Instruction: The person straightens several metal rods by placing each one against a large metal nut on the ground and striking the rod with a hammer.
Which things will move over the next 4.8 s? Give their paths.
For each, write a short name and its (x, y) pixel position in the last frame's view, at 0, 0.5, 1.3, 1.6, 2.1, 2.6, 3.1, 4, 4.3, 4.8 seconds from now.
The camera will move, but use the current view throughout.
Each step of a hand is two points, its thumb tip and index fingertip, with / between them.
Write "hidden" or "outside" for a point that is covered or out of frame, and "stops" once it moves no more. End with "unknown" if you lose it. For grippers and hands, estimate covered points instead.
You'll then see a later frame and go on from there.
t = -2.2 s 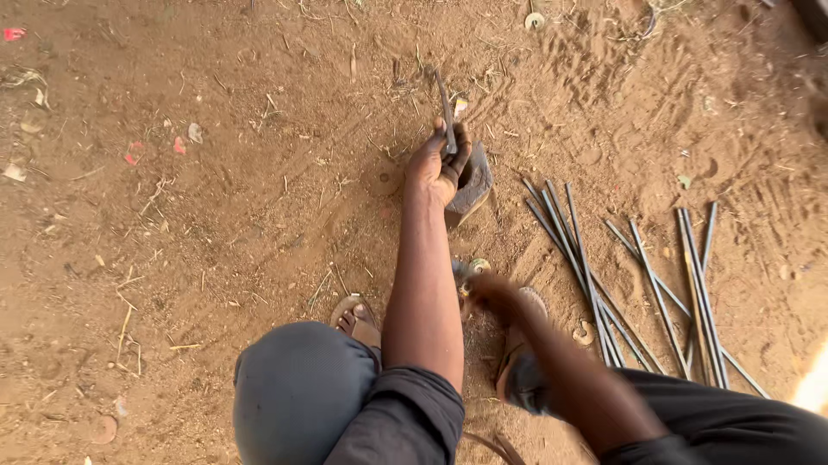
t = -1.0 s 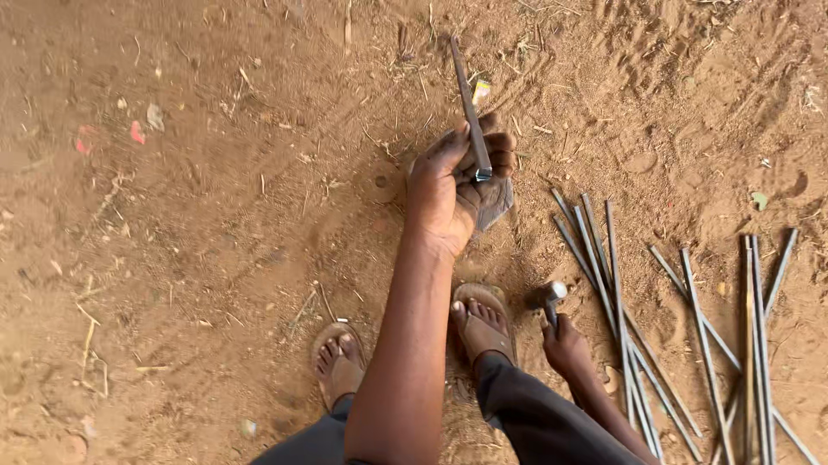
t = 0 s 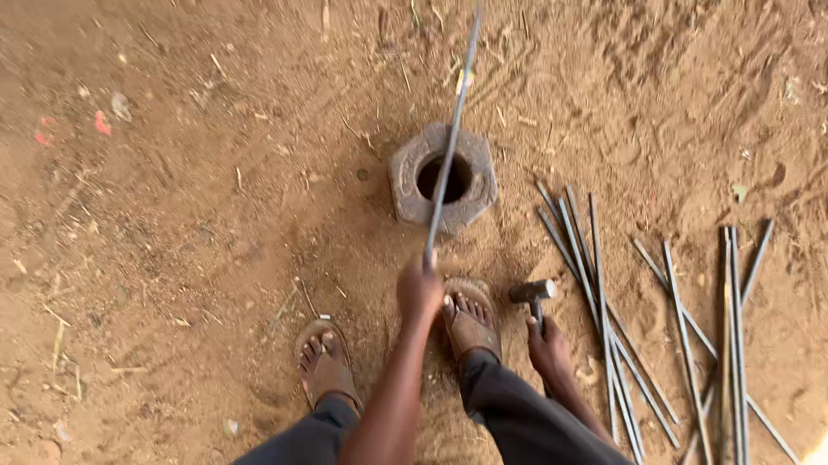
thin square metal rod: (453, 142) (439, 222) (432, 244) (427, 228) (422, 241) (404, 266) (403, 269) (404, 275) (398, 292) (413, 259)
small sledge hammer: (537, 310) (594, 134) (491, 114) (500, 89) (474, 117) (510, 108) (493, 92) (508, 88) (490, 111) (512, 82)
left hand: (436, 265)/(431, 261) (419, 325)/(416, 348) (412, 339)/(414, 351) (402, 327)/(398, 329) (398, 331)/(394, 334) (389, 333)/(385, 331) (388, 331)/(380, 340) (386, 338)/(380, 336) (387, 345)/(385, 346) (392, 335)/(397, 337)
right hand: (531, 319)/(532, 328) (573, 162)/(562, 146) (496, 122)/(499, 136) (502, 114)/(506, 118) (484, 116)/(493, 120) (506, 117)/(507, 130) (502, 99)/(508, 115) (505, 114)/(499, 129) (498, 122)/(498, 135) (512, 113)/(508, 129)

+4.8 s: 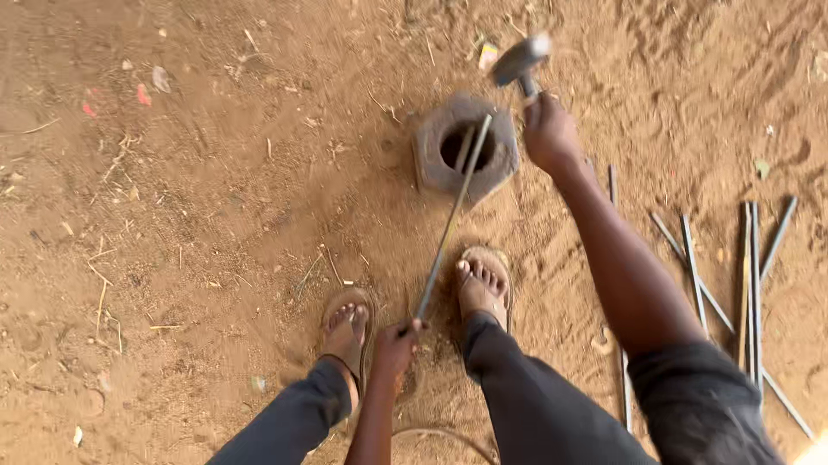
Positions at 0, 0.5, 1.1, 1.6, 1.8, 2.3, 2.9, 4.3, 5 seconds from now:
thin square metal rod: (439, 258) (434, 275) (439, 266) (434, 277) (426, 227) (264, 5) (460, 98) (506, 59) (468, 138)
small sledge hammer: (528, 85) (521, 145) (496, 101) (520, 138) (524, 173) (512, 181) (522, 181) (509, 194) (509, 202)
left hand: (420, 332)/(425, 335) (413, 333)/(424, 343) (413, 334)/(424, 352) (411, 336)/(421, 356) (407, 308)/(409, 330) outside (459, 124)/(467, 109) (514, 85)/(519, 104) (461, 238)/(463, 253)
right hand: (529, 114)/(526, 130) (526, 152)/(520, 166) (504, 110)/(508, 128) (525, 151)/(527, 162) (529, 184)/(529, 196) (519, 198)/(522, 206) (528, 198)/(528, 211) (514, 211)/(523, 219) (513, 220)/(518, 229)

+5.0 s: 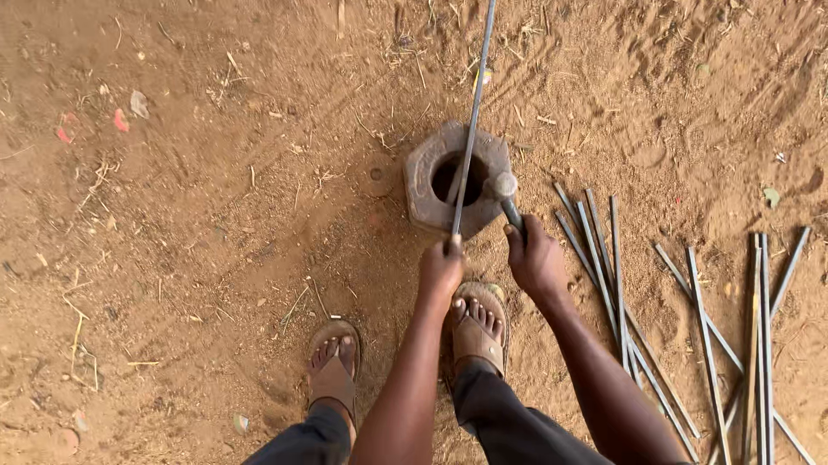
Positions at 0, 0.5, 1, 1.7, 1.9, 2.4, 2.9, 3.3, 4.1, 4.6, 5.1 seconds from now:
thin square metal rod: (471, 136) (480, 128) (482, 167) (465, 201) (458, 214) (458, 223) (447, 234) (457, 191) (523, 106) (501, 132) (467, 139)
small sledge hammer: (510, 209) (521, 183) (576, 145) (522, 155) (515, 159) (503, 145) (501, 136) (521, 174) (535, 200) (527, 189) (545, 148)
left hand: (458, 242)/(459, 257) (454, 237)/(462, 257) (447, 275)/(454, 297) (434, 313)/(439, 341) (429, 321)/(436, 345) (421, 334)/(425, 355) (410, 349)/(420, 370) (442, 250)/(458, 266) (516, 114)/(547, 132) (498, 148)/(531, 171) (448, 267)/(457, 287)
right hand: (513, 229)/(517, 237) (514, 193)/(516, 187) (557, 175)/(550, 169) (517, 170)/(522, 167) (523, 176)/(530, 188) (513, 160)/(521, 168) (508, 152)/(512, 158) (524, 192)/(527, 204) (534, 208)/(535, 219) (531, 208)/(532, 219) (548, 185)/(538, 196)

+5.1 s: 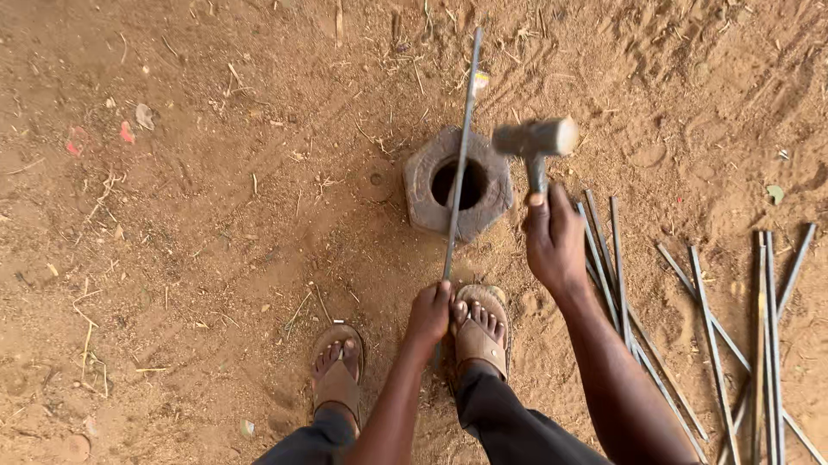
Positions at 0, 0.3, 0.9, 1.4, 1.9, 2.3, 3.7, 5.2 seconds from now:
thin square metal rod: (462, 161) (459, 200) (457, 249) (448, 271) (464, 270) (462, 270) (485, 230) (543, 126)
small sledge hammer: (536, 168) (482, 184) (504, 139) (512, 119) (516, 121) (525, 139) (554, 183) (537, 229)
left hand: (449, 286)/(458, 305) (448, 322)/(443, 326) (434, 379)/(436, 391) (421, 386)/(418, 395) (425, 378)/(422, 389) (424, 376)/(420, 388) (491, 280)/(490, 290) (532, 140)/(587, 153)
right hand: (540, 203)/(532, 213) (494, 198)/(503, 194) (511, 163)/(513, 178) (520, 132)/(522, 154) (521, 131)/(526, 156) (527, 145)/(535, 158) (557, 203)/(555, 212) (532, 246)/(543, 255)

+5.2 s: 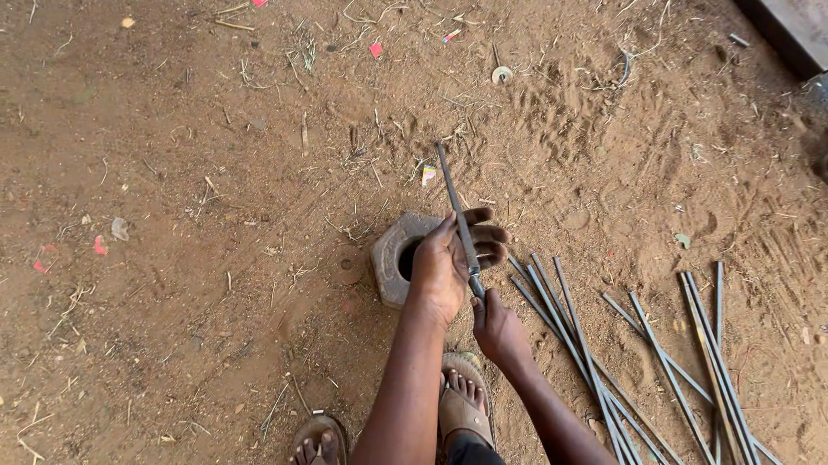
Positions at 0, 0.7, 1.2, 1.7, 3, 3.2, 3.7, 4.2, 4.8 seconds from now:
thin square metal rod: (455, 203) (458, 205) (422, 258) (420, 280) (425, 223) (428, 219) (430, 216) (426, 219) (420, 259)
small sledge hammer: (476, 284) (478, 284) (469, 290) (443, 249) (472, 299) (472, 297) (471, 293) (472, 293) (465, 283)
left hand: (450, 213)/(489, 218) (453, 205)/(472, 229) (415, 361)/(417, 370) (416, 395)/(422, 411) (426, 234)/(453, 245) (419, 227)/(451, 240) (418, 221)/(445, 245) (416, 218)/(438, 245) (415, 361)/(417, 365)
right hand: (475, 299)/(486, 306) (480, 297)/(485, 308) (479, 306)/(480, 315) (456, 266)/(460, 271) (475, 295)/(474, 302) (473, 294)/(476, 300) (469, 296)/(477, 305) stops

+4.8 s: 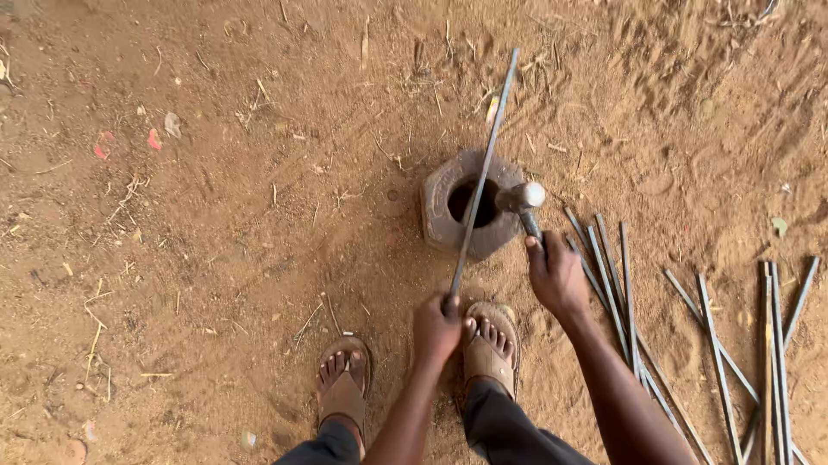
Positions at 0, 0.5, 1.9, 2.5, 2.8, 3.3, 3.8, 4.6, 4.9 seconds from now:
thin square metal rod: (481, 183) (467, 200) (480, 110) (481, 153) (472, 187) (463, 251) (469, 242) (504, 149) (510, 124)
small sledge hammer: (529, 221) (496, 193) (528, 197) (526, 199) (529, 202) (492, 181) (499, 198) (537, 198) (538, 203)
left hand: (456, 292)/(456, 295) (450, 322)/(451, 326) (473, 122)/(504, 134) (487, 184)/(501, 202) (454, 312)/(460, 319) (454, 346)/(463, 362) (455, 335)/(467, 353) (499, 159)/(524, 171) (504, 137)/(534, 144)
right hand: (536, 236)/(535, 252) (501, 210)/(505, 211) (527, 214)/(533, 229) (528, 219)/(531, 230) (533, 225)/(530, 241) (503, 194)/(507, 205) (507, 210)/(512, 217) (542, 225)/(542, 230) (539, 221)/(542, 230)

